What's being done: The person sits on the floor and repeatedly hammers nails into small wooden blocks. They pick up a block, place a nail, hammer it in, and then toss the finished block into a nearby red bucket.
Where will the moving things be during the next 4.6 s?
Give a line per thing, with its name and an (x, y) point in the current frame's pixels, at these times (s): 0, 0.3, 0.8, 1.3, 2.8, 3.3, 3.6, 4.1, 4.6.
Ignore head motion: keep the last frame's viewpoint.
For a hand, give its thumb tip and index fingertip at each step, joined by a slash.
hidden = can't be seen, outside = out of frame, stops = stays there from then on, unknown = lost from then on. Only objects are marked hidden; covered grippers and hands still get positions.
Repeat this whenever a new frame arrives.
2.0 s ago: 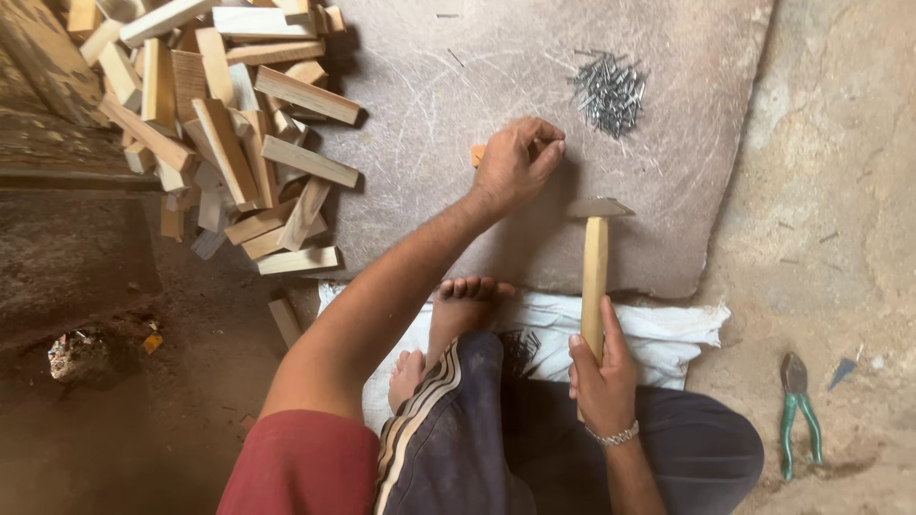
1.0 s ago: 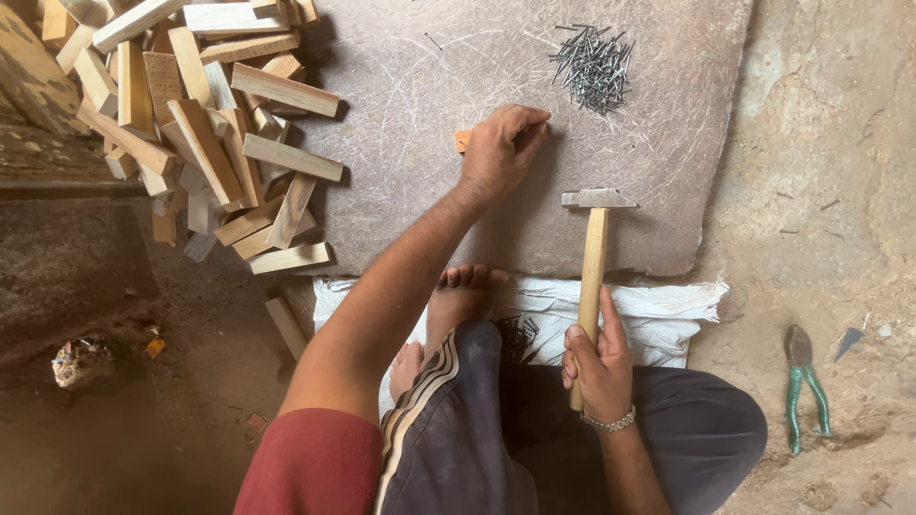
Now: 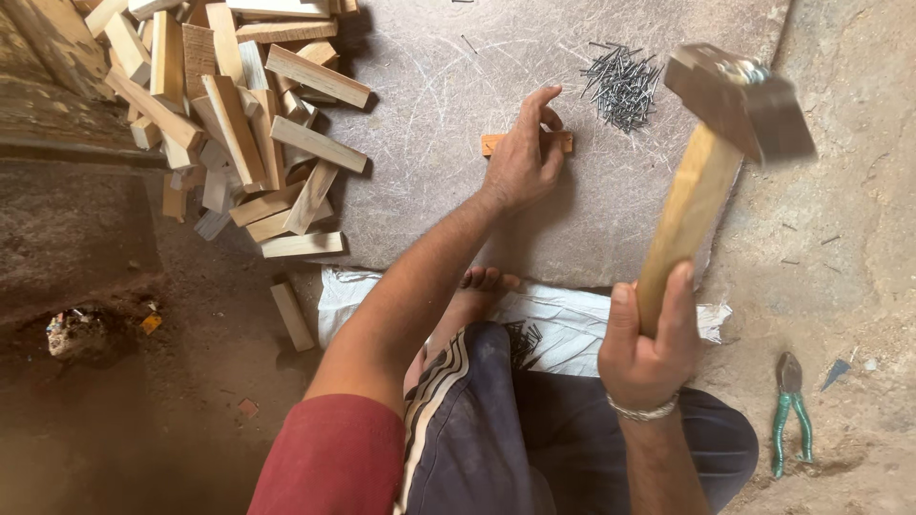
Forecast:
wooden-handled hammer: (694, 193) (608, 209) (612, 280) (620, 261) (601, 277) (602, 284) (597, 283) (599, 278) (575, 266)
orange wooden block: (525, 145) (525, 146) (549, 115) hidden hidden hidden hidden hidden hidden
pale wooden block: (318, 76) (318, 76) (318, 76) (318, 76) (532, 108) (531, 161) (519, 154) stops
left hand: (555, 145)/(553, 90) (550, 140)/(553, 95) (525, 130)/(533, 120) outside (519, 134)/(523, 122) (525, 149)/(520, 135) (570, 65)/(567, 60) (579, 66)/(573, 72) (550, 98)/(558, 82)
right hand: (624, 290)/(674, 262) (584, 279)/(619, 244) (595, 327)/(616, 294) (610, 310)/(621, 278) (588, 320)/(579, 293) (588, 324)/(578, 296) (583, 325)/(576, 295) (577, 329)/(574, 302) (565, 305)/(557, 294)

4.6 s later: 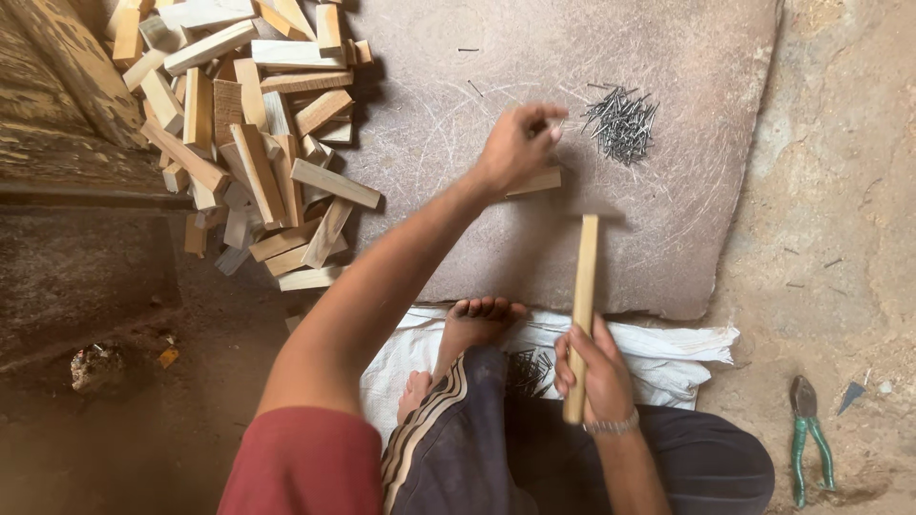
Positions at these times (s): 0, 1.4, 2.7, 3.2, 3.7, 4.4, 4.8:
wooden-handled hammer: (584, 289) (594, 318) (618, 287) (628, 304) (627, 305) (619, 295) (567, 260)
pale wooden block: (530, 182) (515, 179) (517, 186) (488, 200) (522, 189) stops
left hand: (555, 136)/(562, 121) (552, 171)/(557, 165) (541, 183)/(549, 149) (478, 176)/(455, 159) (513, 194)/(512, 175) (558, 175)/(569, 155) (544, 133)/(555, 123)
right hand: (576, 326)/(568, 316) (585, 356)/(601, 318) (598, 340)/(632, 304) (602, 352)/(635, 321) (604, 353)/(637, 320) (596, 353)/(630, 320) (553, 314)/(581, 276)

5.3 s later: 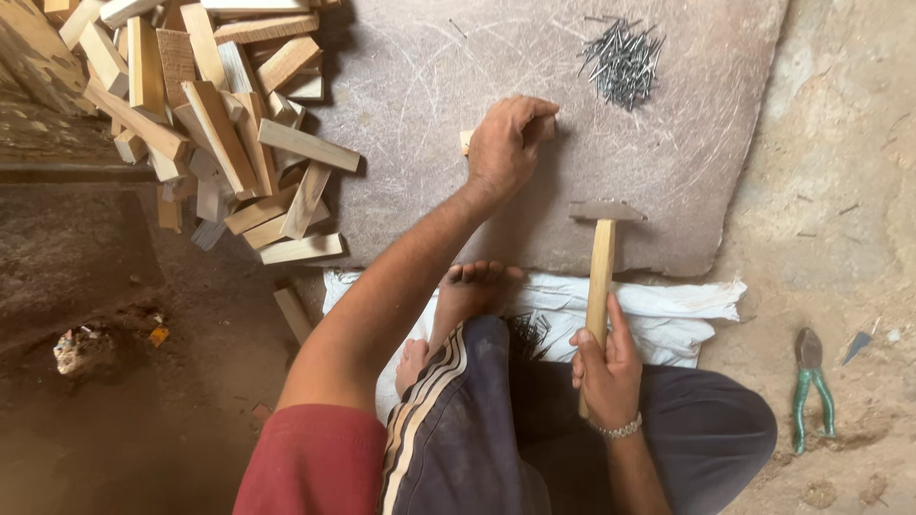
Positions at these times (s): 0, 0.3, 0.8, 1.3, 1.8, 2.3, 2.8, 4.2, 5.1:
wooden-handled hammer: (600, 282) (600, 280) (596, 266) (589, 189) (588, 186) (636, 279) (610, 260) (608, 264) (577, 267)
pale wooden block: (508, 136) (508, 138) (496, 141) (498, 139) (502, 134) (566, 109) hidden hidden hidden
grayish wooden block: (309, 146) (309, 146) (309, 146) (309, 146) (309, 146) (309, 146) (309, 146) (535, 136) (533, 145)
left hand: (547, 119)/(549, 112) (543, 121)/(548, 114) (549, 127)/(553, 118) (549, 131)/(533, 66) (530, 128)/(529, 71) (531, 132)/(535, 116) unknown
right hand: (585, 333)/(612, 294) (586, 333)/(612, 294) (580, 321)/(609, 285) (577, 253)/(607, 210) (578, 251)/(609, 212) (617, 321)/(639, 283) (602, 307)/(619, 271) (602, 307)/(618, 266) (569, 315)/(594, 272)

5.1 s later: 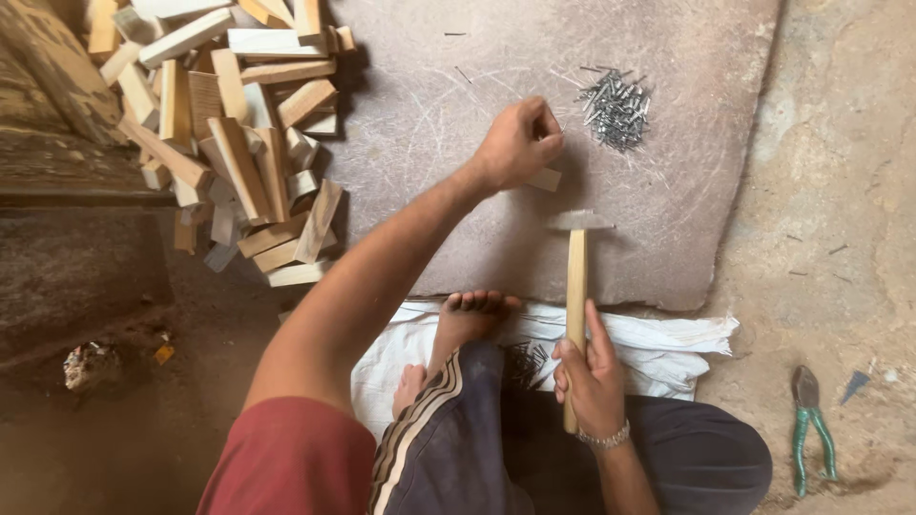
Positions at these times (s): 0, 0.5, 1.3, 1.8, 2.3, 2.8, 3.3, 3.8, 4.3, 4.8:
wooden-handled hammer: (577, 293) (602, 301) (606, 287) (609, 215) (591, 232) (602, 239) (611, 299) (605, 297) (609, 298) (594, 258)
grayish wooden block: (537, 177) (515, 161) (516, 162) (518, 161) (518, 164) (522, 159) (523, 175) (537, 164) stops
left hand: (561, 135)/(551, 132) (556, 155)/(561, 148) (557, 160)/(566, 150) (558, 165)/(554, 101) (551, 172)/(558, 97) (546, 175)/(559, 105) (501, 149)/(467, 150) (536, 151)/(522, 140) (571, 85)/(584, 78) (543, 140)/(550, 125)
right hand: (568, 339)/(594, 298) (593, 343)/(611, 303) (589, 333)/(623, 296) (593, 286)/(626, 247) (580, 288)/(608, 240) (587, 305)/(618, 262) (585, 350)/(618, 313) (583, 345)/(616, 310) (585, 347)/(619, 312) (568, 312)/(602, 278)

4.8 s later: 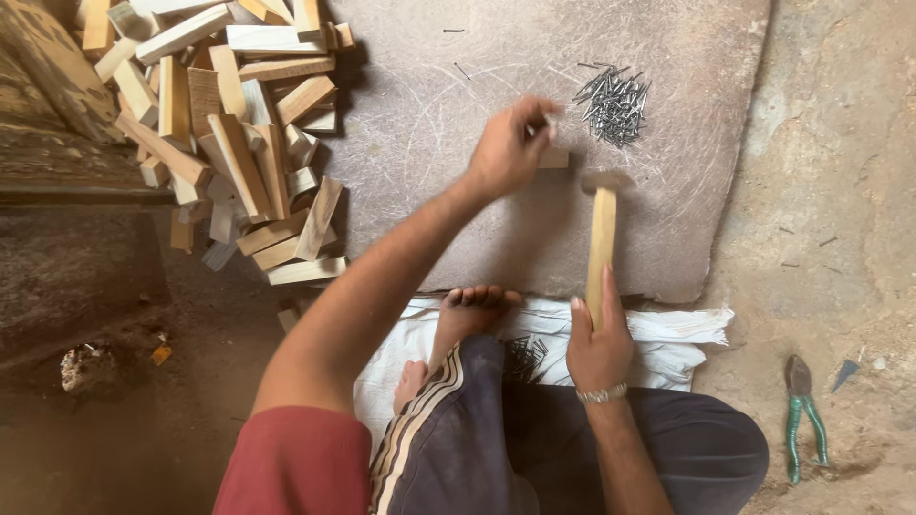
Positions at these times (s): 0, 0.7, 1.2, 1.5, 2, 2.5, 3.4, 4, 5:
wooden-handled hammer: (601, 248) (616, 288) (612, 282) (627, 203) (681, 179) (626, 285) (624, 288) (611, 299) (628, 298)
grayish wooden block: (544, 159) (515, 158) (513, 156) (514, 156) (514, 151) (522, 153) hidden hidden hidden
brown wooden block: (318, 217) (318, 217) (318, 217) (318, 217) (318, 217) (318, 217) (318, 217) (323, 206) (527, 182)
left hand: (550, 131)/(556, 116) (554, 145)/(555, 136) (553, 147)/(554, 140) (554, 154)/(548, 109) (544, 151)/(535, 92) (540, 156)/(547, 110) (903, 66)/(870, 40) (336, 250)/(304, 232) (505, 174)/(507, 163)
right hand: (576, 302)/(610, 268) (601, 334)/(627, 295) (592, 328)/(625, 289) (598, 285)/(631, 247) (621, 273)/(663, 237) (603, 329)/(636, 292) (617, 328)/(624, 294) (601, 330)/(592, 316) (616, 330)/(609, 313)

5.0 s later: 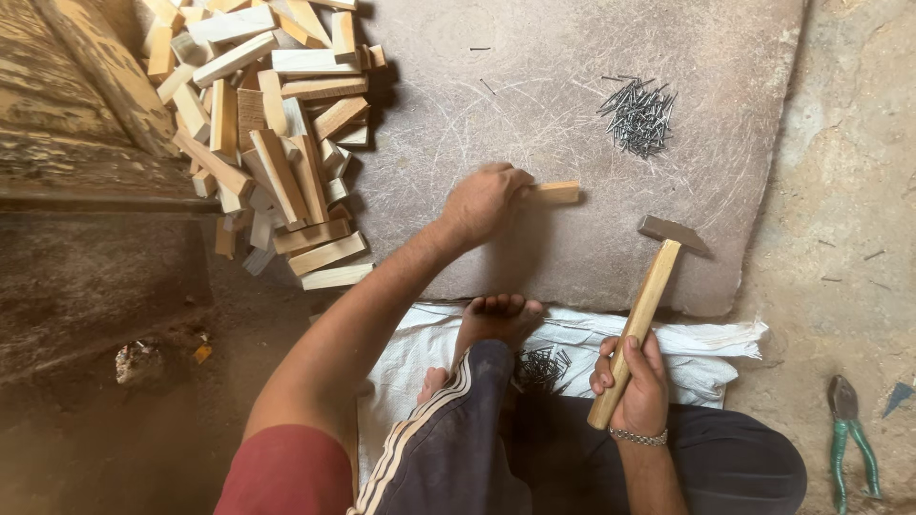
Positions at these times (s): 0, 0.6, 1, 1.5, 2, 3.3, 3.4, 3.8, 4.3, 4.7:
wooden-handled hammer: (644, 308) (642, 310) (640, 312) (640, 310) (628, 286) (625, 311) (624, 309) (640, 242) (669, 250) (633, 274)
brown wooden block: (544, 193) (541, 193) (547, 187) (547, 187) (547, 187) (520, 188) (519, 188) (524, 189) (529, 186) (522, 188)
left hand: (522, 185)/(524, 175) (521, 207)/(519, 185) (546, 142)/(538, 155) (593, 100)/(593, 99) (556, 149)/(557, 135) (562, 183)/(565, 174) (563, 184)/(566, 175) (562, 190)/(553, 136) (554, 190)/(547, 131) (553, 192)/(563, 155)
right hand: (631, 339)/(625, 323) (628, 339)/(622, 324) (625, 341)/(620, 323) (626, 341)/(619, 331) (594, 332)/(630, 302) (625, 364)/(618, 329) (615, 362)/(622, 323) (607, 332)/(647, 300) (612, 335)/(652, 306) (609, 342)/(649, 308)

